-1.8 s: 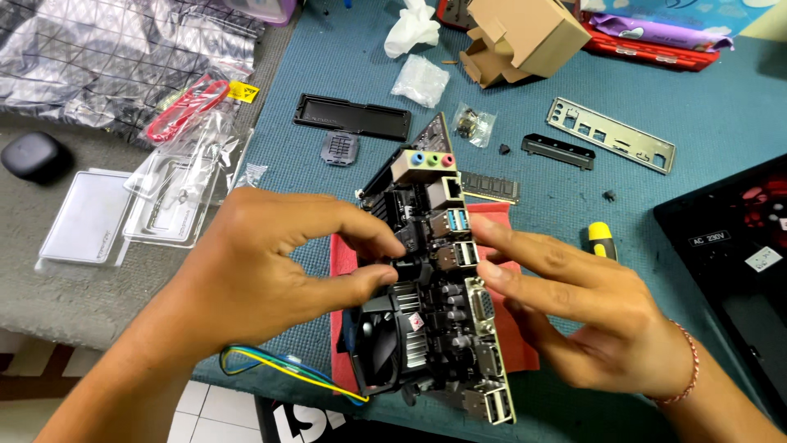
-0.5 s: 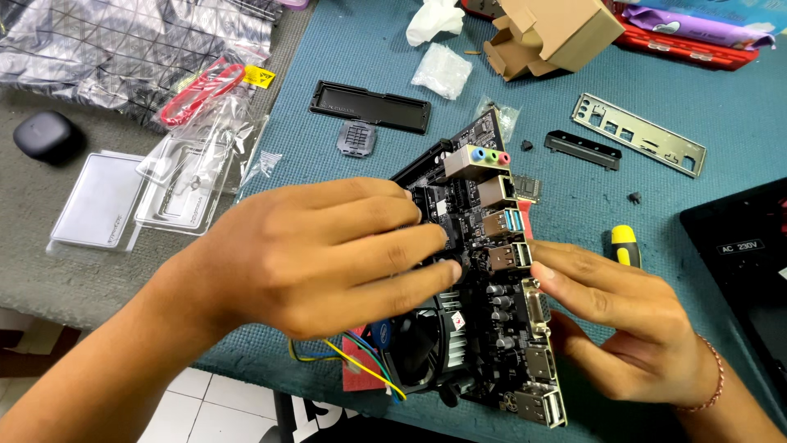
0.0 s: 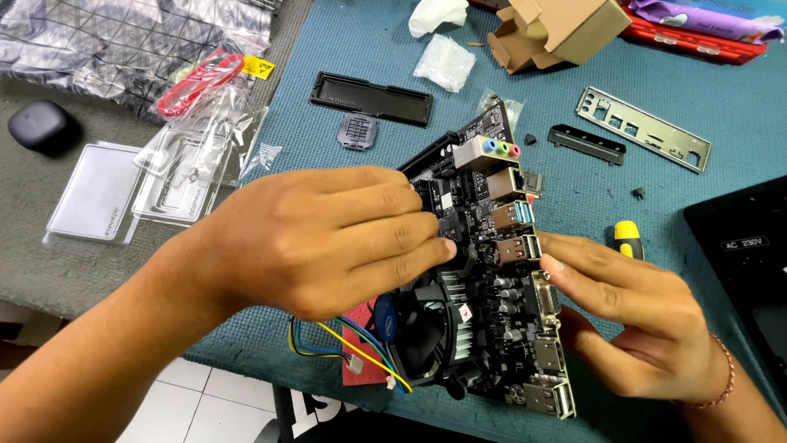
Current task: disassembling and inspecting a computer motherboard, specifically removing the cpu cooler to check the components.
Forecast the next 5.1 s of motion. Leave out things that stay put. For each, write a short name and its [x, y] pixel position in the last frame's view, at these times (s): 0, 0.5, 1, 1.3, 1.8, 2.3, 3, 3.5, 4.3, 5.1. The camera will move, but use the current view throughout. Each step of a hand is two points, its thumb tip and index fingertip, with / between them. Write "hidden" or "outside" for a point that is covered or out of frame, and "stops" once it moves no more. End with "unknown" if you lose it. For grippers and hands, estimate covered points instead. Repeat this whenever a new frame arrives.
black motherboard with Intel CPU cooler: [473, 273] [475, 274] [474, 272] [477, 269] [470, 266] [464, 263] [466, 260] [466, 258] [526, 197] [493, 248]
left hand: [434, 253]/[444, 243] [435, 248]/[445, 253] [444, 255]/[450, 251] [453, 263]/[477, 113] [438, 264]/[481, 127] [438, 259]/[474, 130] [442, 260]/[473, 128] [441, 259]/[473, 135] [518, 208]/[454, 77] [456, 278]/[437, 122]
right hand: [571, 308]/[545, 265] [576, 312]/[548, 267] [580, 320]/[555, 264] [578, 309]/[538, 210] [555, 425]/[487, 282] [515, 390]/[490, 309] [513, 386]/[488, 305] [512, 381]/[490, 304] [665, 277]/[607, 187] [589, 333]/[590, 218]

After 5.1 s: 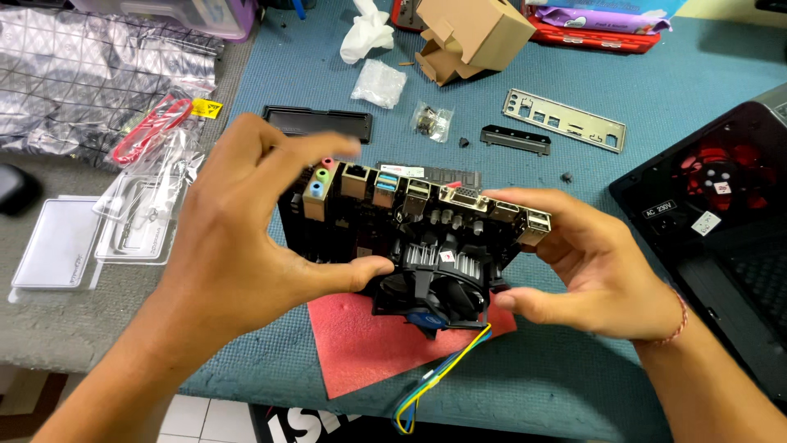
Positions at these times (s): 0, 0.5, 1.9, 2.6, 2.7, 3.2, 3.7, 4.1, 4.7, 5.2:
black motherboard with Intel CPU cooler: [412, 236] [424, 249] [463, 268] [520, 295] [513, 291] [348, 219] [386, 225] [412, 265] [454, 247] [449, 236]
left hand: [384, 267]/[336, 134] [376, 262]/[394, 196] [384, 282]/[407, 234] [418, 255]/[406, 252] [411, 244]/[398, 241] [347, 166]/[351, 186] [375, 141]/[321, 146] [365, 147]/[395, 119] [381, 320]/[410, 157] [408, 341]/[427, 211]
right hand: [509, 300]/[497, 200] [494, 307]/[487, 205] [503, 317]/[497, 245] [540, 326]/[515, 290] [543, 333]/[517, 287] [552, 311]/[589, 252] [515, 241]/[487, 234] [499, 176]/[460, 200] [523, 183]/[473, 209] [544, 149]/[485, 172]

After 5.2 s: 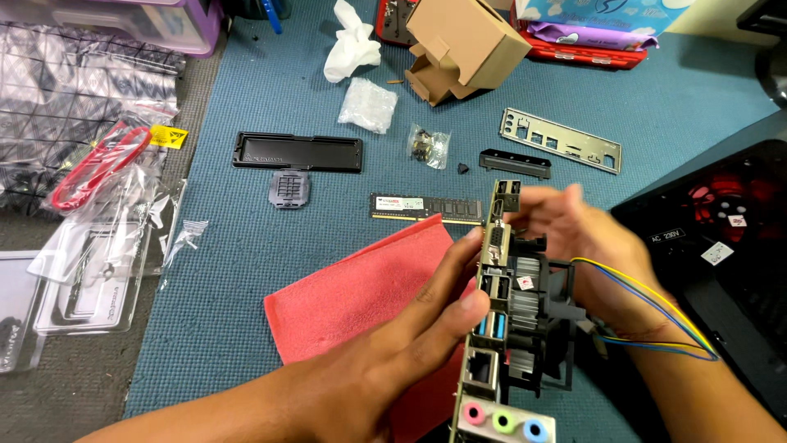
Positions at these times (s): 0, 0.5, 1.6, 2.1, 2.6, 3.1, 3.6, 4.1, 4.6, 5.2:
black motherboard with Intel CPU cooler: [502, 322] [486, 327] [488, 329] [490, 331] [490, 328] [490, 330] [489, 331] [489, 331] [490, 334] [484, 331]
left hand: outside/[481, 300] outside/[462, 274] outside/[461, 286] outside/[464, 290] outside/[463, 285] outside/[466, 290] outside/[462, 285] outside/[460, 284] outside/[464, 288] outside/[460, 281]
right hand: [569, 188]/[497, 208] [530, 354]/[540, 328] [532, 330]/[534, 309] [531, 335]/[541, 319] [536, 330]/[543, 316] [529, 337]/[531, 324] [513, 338]/[532, 328] [542, 354]/[522, 339] [549, 355]/[520, 325] [509, 328]/[505, 311]

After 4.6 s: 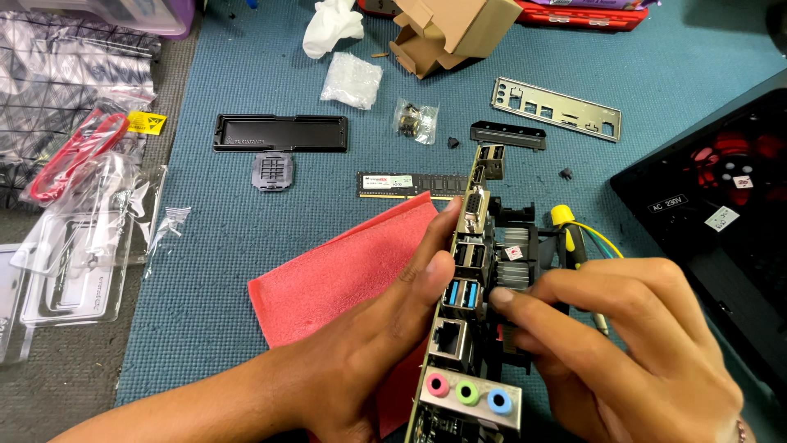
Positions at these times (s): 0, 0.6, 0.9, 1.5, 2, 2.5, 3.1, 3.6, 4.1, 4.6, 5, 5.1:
black motherboard with Intel CPU cooler: [473, 310] [466, 307] [466, 305] [465, 312] [472, 307] [464, 308] [448, 307] [448, 311] [434, 302] stops
left hand: [428, 440]/[441, 261] outside/[437, 253] outside/[438, 253] outside/[441, 256] outside/[443, 253] outside/[440, 251] outside/[437, 239] outside/[437, 238] outside/[432, 224] outside/[427, 220] stops
right hand: [537, 330]/[507, 300] [495, 304]/[491, 286] [496, 298]/[491, 292] [498, 313]/[489, 302] [541, 307]/[507, 313] [515, 330]/[508, 309] [529, 326]/[528, 293] [468, 329]/[516, 297] [496, 356]/[504, 270] [493, 300]/[495, 276] [497, 299]/[494, 282] [495, 299]/[501, 282]

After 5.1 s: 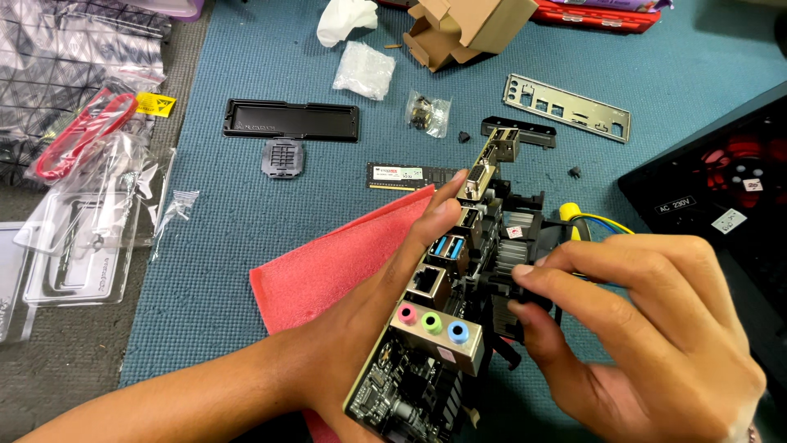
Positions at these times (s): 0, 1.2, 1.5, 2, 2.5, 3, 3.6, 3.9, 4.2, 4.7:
black motherboard with Intel CPU cooler: [455, 289] [460, 291] [453, 287] [389, 350] [376, 339] [374, 333] [370, 337] [373, 334] stops
left hand: outside/[454, 208] outside/[457, 210] outside/[417, 198] [354, 338]/[353, 324] [346, 301]/[345, 291] [355, 298]/[351, 282] [354, 298]/[346, 286] stops
right hand: [518, 290]/[523, 274] [526, 296]/[521, 285] [524, 293]/[524, 282] [410, 323]/[402, 301] [377, 290]/[360, 272] [383, 290]/[367, 289] [346, 293]/[357, 276] [356, 284]/[361, 268] [357, 283]/[365, 265] [373, 274]/[360, 261]

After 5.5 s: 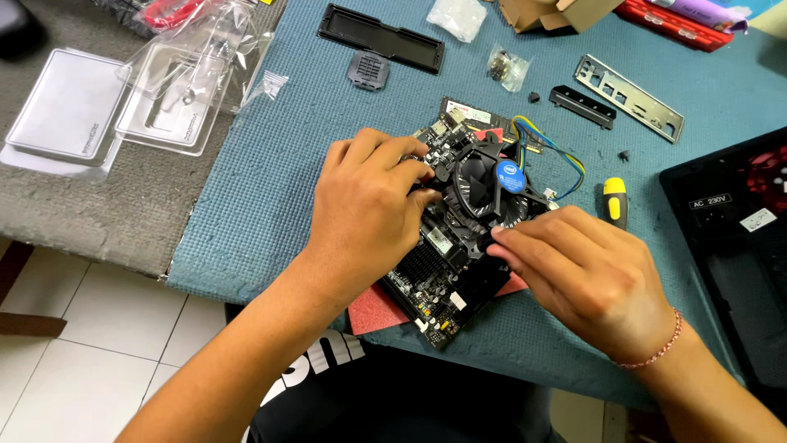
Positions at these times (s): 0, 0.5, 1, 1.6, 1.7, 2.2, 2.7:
right hand: [494, 255]/[497, 238] [545, 241]/[539, 224] [548, 211]/[541, 195] [549, 209]/[545, 194] [545, 214]/[547, 191] [545, 209]/[560, 196] [556, 205]/[554, 195]

